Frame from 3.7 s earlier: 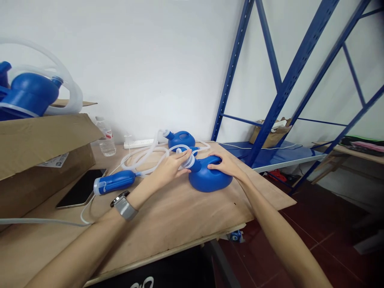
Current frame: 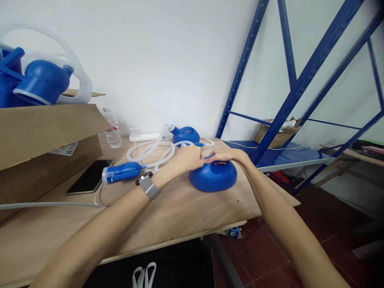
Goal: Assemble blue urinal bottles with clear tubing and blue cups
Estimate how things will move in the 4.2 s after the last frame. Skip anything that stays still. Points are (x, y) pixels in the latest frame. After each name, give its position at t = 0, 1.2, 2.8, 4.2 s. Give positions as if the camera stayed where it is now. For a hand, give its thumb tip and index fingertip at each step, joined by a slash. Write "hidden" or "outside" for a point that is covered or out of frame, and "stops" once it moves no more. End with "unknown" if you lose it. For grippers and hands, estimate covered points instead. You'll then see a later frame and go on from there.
blue urinal bottle: (212, 174) (224, 168) (218, 158) (218, 158)
blue cup with handle: (122, 172) (122, 172) (132, 163) (138, 169)
clear corrugated tube: (168, 154) (187, 149) (169, 148) (174, 144)
left hand: (202, 155)/(198, 157) (188, 145)/(189, 142) (143, 168)/(138, 158) (145, 167)/(147, 157)
right hand: (202, 161)/(216, 163) (214, 155)/(218, 155) (169, 148)/(168, 140) (166, 150)/(167, 142)

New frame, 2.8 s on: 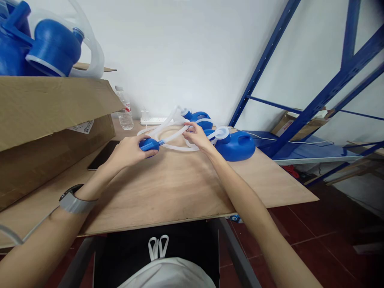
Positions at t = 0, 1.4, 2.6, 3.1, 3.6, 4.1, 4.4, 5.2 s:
blue cup with handle: (148, 145) (154, 151) (155, 153) (155, 153) (156, 154) (157, 155) (157, 155) (158, 151)
clear corrugated tube: (183, 133) (190, 128) (191, 131) (191, 131) (193, 132) (194, 132) (195, 133) (198, 131)
left hand: (157, 151)/(152, 140) (161, 150)/(161, 141) (163, 153)/(162, 144) (163, 153)/(162, 145) (163, 154)/(163, 145) (164, 156)/(164, 146) (164, 157)/(165, 146) (163, 160)/(163, 140)
right hand: (183, 133)/(182, 125) (182, 135)/(182, 126) (174, 142)/(173, 145) (175, 142)/(175, 150) (172, 144)/(176, 152) (171, 148)/(181, 154) (172, 149)/(182, 155) (173, 148)/(183, 151)

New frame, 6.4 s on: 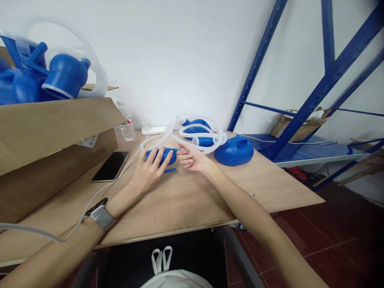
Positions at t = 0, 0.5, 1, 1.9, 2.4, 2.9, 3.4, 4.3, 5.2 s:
blue urinal bottle: (233, 151) (233, 151) (233, 151) (233, 151) (233, 151) (233, 151) (233, 151) (233, 151) (265, 174)
blue cup with handle: (161, 157) (159, 158) (161, 160) (164, 162) (164, 161) (162, 162) (161, 162) (161, 161) (180, 169)
clear corrugated tube: (199, 137) (198, 136) (197, 136) (202, 136) (203, 135) (203, 134) (202, 133) (202, 132) (225, 135)
left hand: (162, 164)/(172, 153) (163, 165)/(168, 151) (164, 167)/(172, 156) (170, 173)/(176, 158) (166, 169)/(176, 158) (164, 168)/(172, 157) (167, 171)/(172, 157) (161, 170)/(168, 153) (180, 175)/(185, 156)
right hand: (178, 143)/(186, 152) (175, 152)/(173, 148) (175, 149)/(175, 157) (175, 153)/(178, 161) stops

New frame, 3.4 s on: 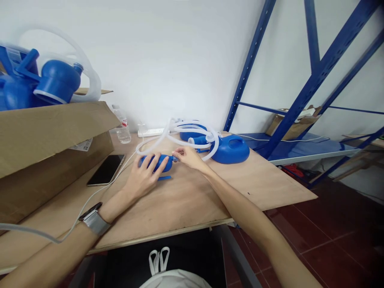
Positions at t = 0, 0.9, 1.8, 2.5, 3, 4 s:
blue urinal bottle: (230, 150) (230, 150) (258, 172) (260, 152) (254, 151) (244, 141)
blue cup with handle: (157, 163) (157, 162) (175, 170) (230, 118) (235, 132) hidden
blue cup with handle: (199, 142) (199, 142) (199, 142) (199, 142) (199, 142) (159, 160)
clear corrugated tube: (195, 134) (194, 133) (213, 136) (264, 89) (256, 93) (256, 93)
clear corrugated tube: (154, 145) (154, 145) (154, 145) (154, 145) (154, 145) (157, 137)
left hand: (163, 172)/(168, 158) (157, 171)/(163, 154) (175, 176)/(179, 156) (233, 125)/(229, 112) (227, 135)/(224, 132) (171, 153)/(164, 153)

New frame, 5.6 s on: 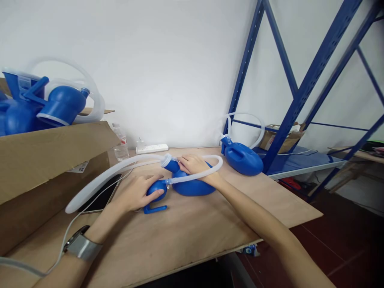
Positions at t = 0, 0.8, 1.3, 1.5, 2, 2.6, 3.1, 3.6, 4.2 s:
blue urinal bottle: (193, 180) (195, 180) (194, 180) (194, 180) (193, 180) (192, 182) (191, 185) (191, 182) (189, 163)
blue cup with handle: (155, 192) (181, 225) (181, 225) (181, 225) (181, 225) (181, 225) (181, 225) (181, 225) (171, 197)
clear corrugated tube: (114, 170) (115, 177) (83, 142) (86, 153) (96, 187) stops
left hand: (163, 189)/(164, 179) (172, 164)/(168, 165) (149, 151)/(151, 166) unknown
right hand: (178, 164)/(178, 163) (173, 168)/(176, 147) (171, 173)/(177, 168) (171, 173)/(178, 168) (172, 173)/(178, 167) (171, 176)/(177, 170) (172, 179)/(172, 171) (172, 177)/(173, 170) (176, 156)/(177, 151)

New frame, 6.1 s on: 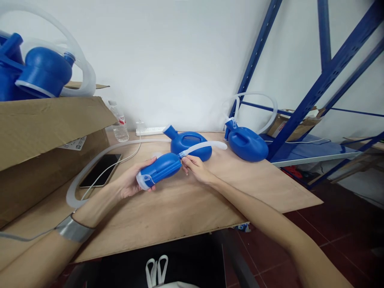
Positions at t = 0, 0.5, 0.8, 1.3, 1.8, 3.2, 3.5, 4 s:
blue cup with handle: (160, 170) (164, 170) (165, 171) (167, 176) (162, 177) (178, 166) (192, 149) (177, 171)
left hand: (160, 157)/(164, 164) (165, 167)/(159, 168) (167, 169)/(160, 168) (171, 178)/(163, 170) (159, 163)/(165, 171) (170, 183)/(171, 180) (164, 180)/(160, 187) (167, 176)/(163, 178)
right hand: (182, 157)/(187, 169) (187, 150)/(186, 166) (186, 162)/(186, 162) (180, 165)/(178, 164) (189, 156)/(191, 159) (175, 175)/(177, 156) (187, 156)/(192, 144) (174, 182)/(174, 161)

